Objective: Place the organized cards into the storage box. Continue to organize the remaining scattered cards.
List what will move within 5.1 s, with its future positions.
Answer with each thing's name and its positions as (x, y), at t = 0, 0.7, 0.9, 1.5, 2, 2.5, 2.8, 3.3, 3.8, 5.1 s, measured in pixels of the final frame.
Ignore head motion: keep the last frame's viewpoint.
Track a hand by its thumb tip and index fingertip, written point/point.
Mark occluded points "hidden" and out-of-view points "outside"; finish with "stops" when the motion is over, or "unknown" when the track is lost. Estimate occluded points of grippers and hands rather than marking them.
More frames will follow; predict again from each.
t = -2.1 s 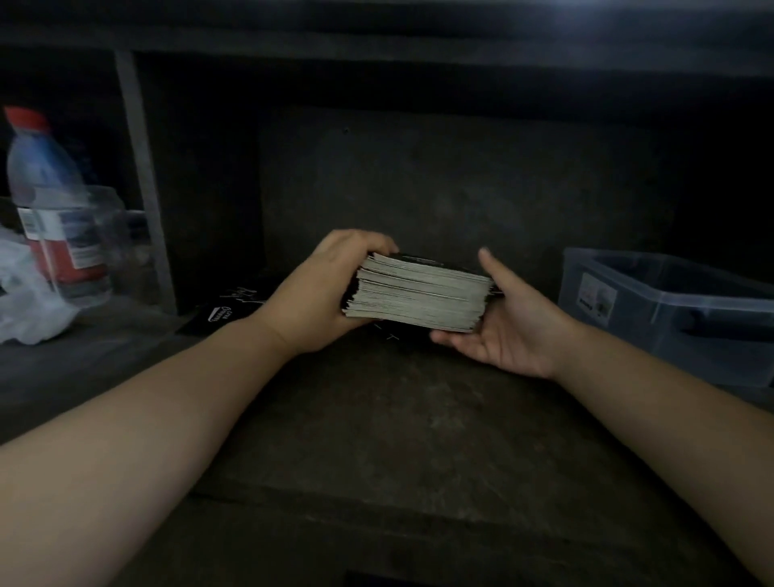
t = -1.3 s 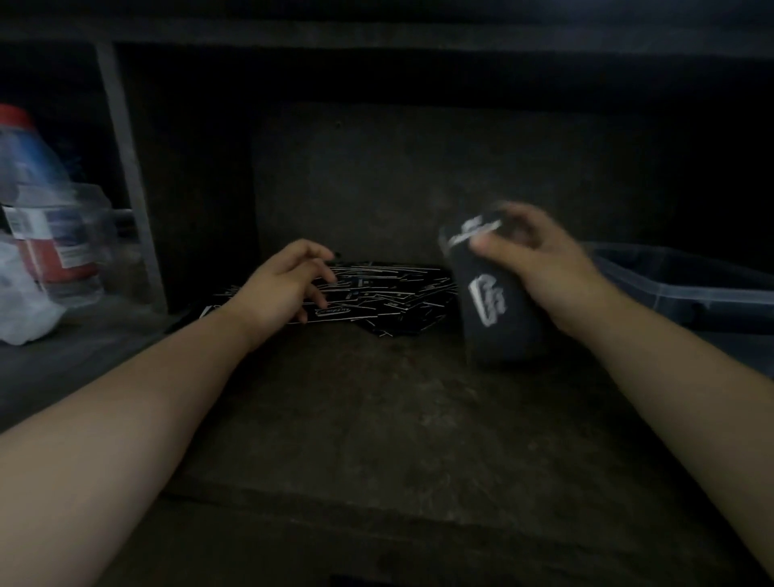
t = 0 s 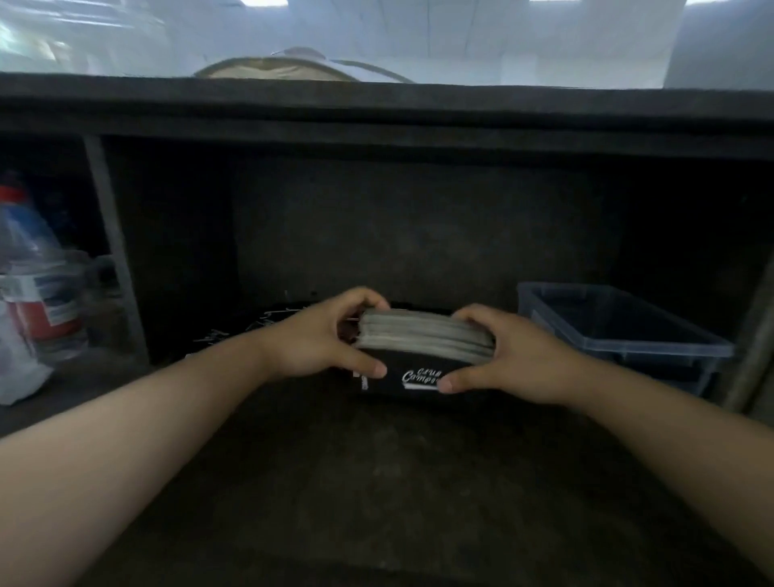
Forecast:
thick stack of black cards: (422, 351) (605, 295) (585, 303) (572, 324) (575, 329) (578, 328) (583, 323) stops
left hand: (383, 375)/(393, 320) (569, 320)/(567, 270) (552, 323)/(554, 279) (542, 318)/(526, 301) (541, 313)/(538, 304) (554, 291)/(552, 289) (454, 296)/(443, 290) (373, 345)/(351, 315) (378, 348)/(372, 312) (366, 347)/(378, 332)
right hand: (436, 389)/(439, 331) (631, 322)/(628, 267) (612, 323)/(603, 276) (605, 334)/(595, 300) (608, 334)/(595, 312) (614, 311)/(602, 310) (585, 281)/(572, 267) (410, 359)/(414, 310) (409, 348)/(401, 325) (413, 337)/(410, 329)

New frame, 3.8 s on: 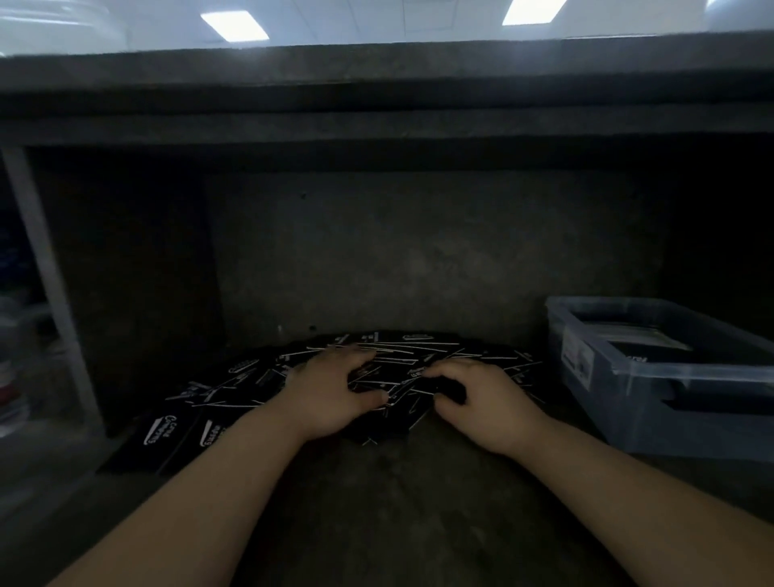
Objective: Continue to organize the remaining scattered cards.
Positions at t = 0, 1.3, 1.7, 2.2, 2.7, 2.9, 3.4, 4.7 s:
thin stack of black cards: hidden (397, 395) (349, 332) (356, 341) (357, 333) (355, 339) (355, 371) (395, 366)
black card with small white text: hidden hidden hidden hidden (413, 368) (432, 339) (427, 358) hidden
black card with small white text: hidden hidden hidden hidden hidden hidden (468, 305) (502, 295)
left hand: (394, 396)/(381, 349) (380, 398)/(393, 377) (335, 332)/(339, 328) (336, 340)/(344, 340) (333, 332)/(343, 335) (340, 335)/(348, 324) (349, 354)/(368, 345) (360, 359)/(376, 346)
right hand: (431, 392)/(418, 364) (439, 381)/(432, 370) (429, 405)/(423, 367) (427, 394)/(427, 390) (450, 346)/(442, 348) (484, 298)/(479, 303) (475, 326)/(485, 310) (529, 286)/(530, 302)

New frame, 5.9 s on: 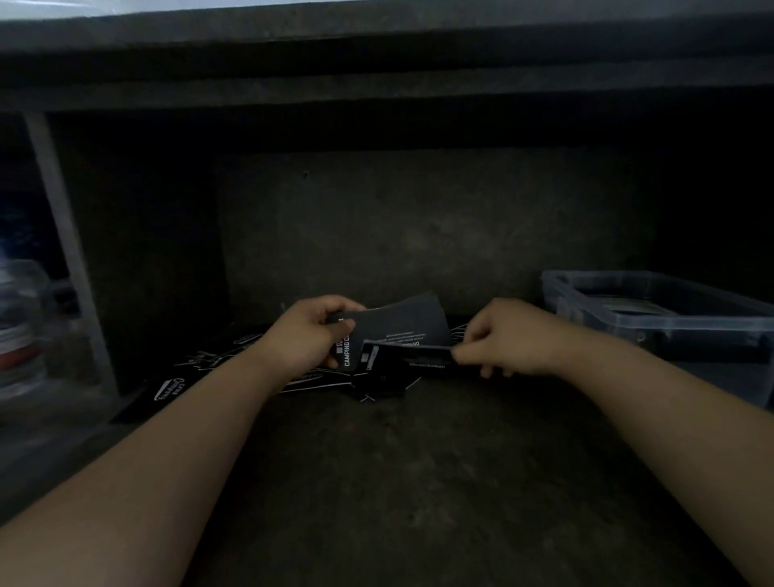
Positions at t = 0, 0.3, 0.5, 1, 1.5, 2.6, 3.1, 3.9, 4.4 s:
thin stack of black cards: (393, 327) (402, 336) (401, 352) (432, 305) (433, 310) (441, 309) (438, 311) (428, 305) (416, 357)
black card with small white text: hidden hidden hidden hidden hidden hidden (365, 337) (405, 341) hidden
left hand: (351, 318)/(371, 315) (378, 334)/(386, 330) (373, 346)/(389, 338) (368, 367)/(360, 326) (341, 295)/(349, 296) (384, 361)/(383, 328) (384, 346)/(378, 326) (348, 316)/(350, 322) (381, 347)/(382, 297)
right hand: (446, 355)/(462, 364) (439, 351)/(450, 320) (431, 349)/(427, 321) (463, 304)/(470, 302) (464, 308)/(471, 310) (465, 308)/(468, 307) (465, 307)/(467, 306) (458, 307)/(451, 310) (440, 349)/(436, 346)

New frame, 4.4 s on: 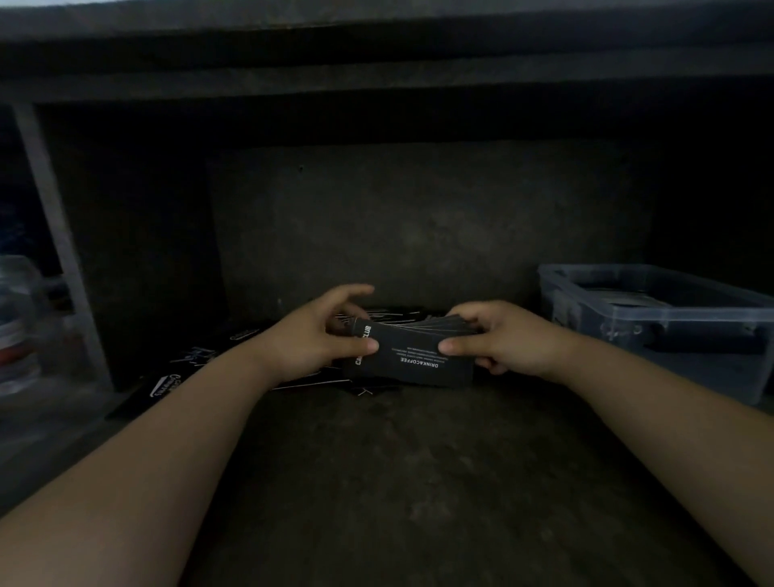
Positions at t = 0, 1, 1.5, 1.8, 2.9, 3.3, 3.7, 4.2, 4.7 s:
thin stack of black cards: (414, 351) (374, 304) (376, 302) (374, 303) (384, 328) (407, 337) (397, 315) (389, 311) (387, 314)
black card with small white text: hidden hidden (439, 327) (439, 316) (462, 285) hidden hidden hidden hidden
black card with small white text: hidden hidden hidden hidden hidden hidden hidden (452, 330) (463, 312)
left hand: (378, 341)/(379, 291) (339, 311)/(342, 283) (341, 309)/(345, 280) (339, 308)/(341, 281) (352, 327)/(361, 304) (372, 340)/(379, 312) (359, 321)/(363, 297) (351, 316)/(354, 292) (351, 316)/(354, 292)
right hand: (437, 343)/(434, 340) (467, 341)/(472, 347) (472, 331)/(461, 321) (481, 313)/(479, 316) (495, 240)/(502, 232) (451, 314)/(460, 317) (496, 342)/(485, 313) (486, 326)/(487, 319) (483, 307)/(478, 295)

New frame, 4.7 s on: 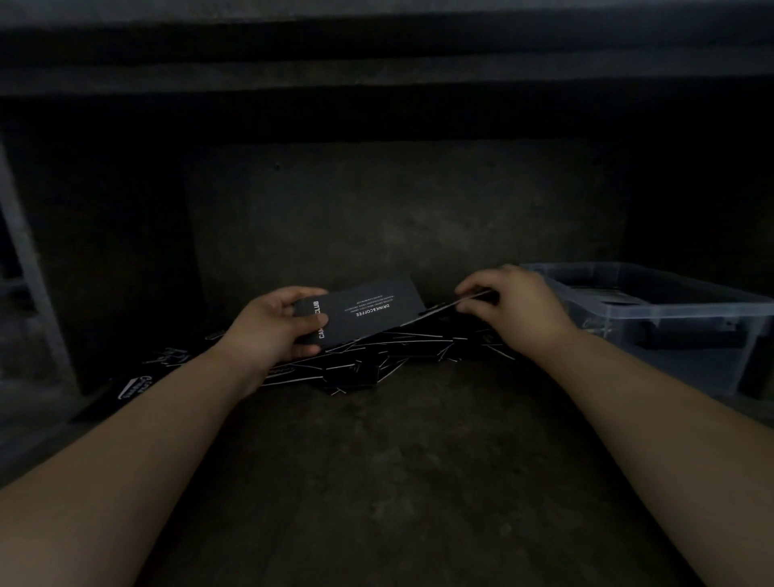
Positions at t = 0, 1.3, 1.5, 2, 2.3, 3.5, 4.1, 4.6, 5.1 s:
thin stack of black cards: (365, 312) (376, 333) (387, 343) (351, 303) (351, 300) (383, 352) (375, 352) stops
black card with small white text: (441, 310) (419, 345) hidden hidden hidden hidden hidden hidden hidden
black card with white print: hidden hidden hidden (420, 342) (447, 301) hidden hidden hidden hidden
left hand: (328, 315)/(332, 291) (356, 331)/(362, 315) (360, 340)/(364, 318) (320, 305)/(324, 286) (323, 306)/(327, 289) (351, 364)/(373, 323) (291, 335)/(241, 326) (299, 334)/(286, 323) (280, 280)/(281, 287)
right hand: (461, 305)/(456, 293) (426, 341)/(462, 335) (423, 306)/(440, 311) (440, 357)/(436, 324) (453, 270)/(466, 288) (406, 365)/(405, 342) (399, 357)/(400, 344) stops

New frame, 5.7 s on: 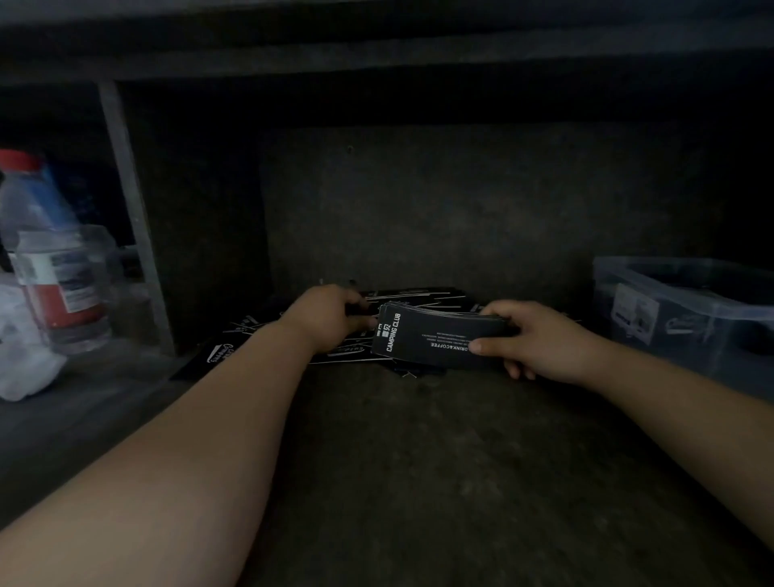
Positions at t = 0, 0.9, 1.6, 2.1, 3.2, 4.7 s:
thin stack of black cards: (440, 338) (439, 338) (447, 335) (449, 337) (415, 313) (406, 319)
black card with small white text: (413, 252) (398, 243) (432, 251) (428, 286) hidden hidden
black card with white logo: hidden hidden (364, 293) (373, 369) (373, 369) (463, 332)
left hand: (372, 320)/(367, 307) (365, 242)/(360, 253) (380, 242)/(390, 238) (398, 313)/(409, 272) (386, 311)/(381, 298) (391, 289)/(400, 306)
right hand: (467, 343)/(467, 331) (467, 344)/(467, 331) (476, 339)/(477, 323) (485, 344)/(480, 321) (401, 395)/(399, 357) (491, 339)/(496, 326)

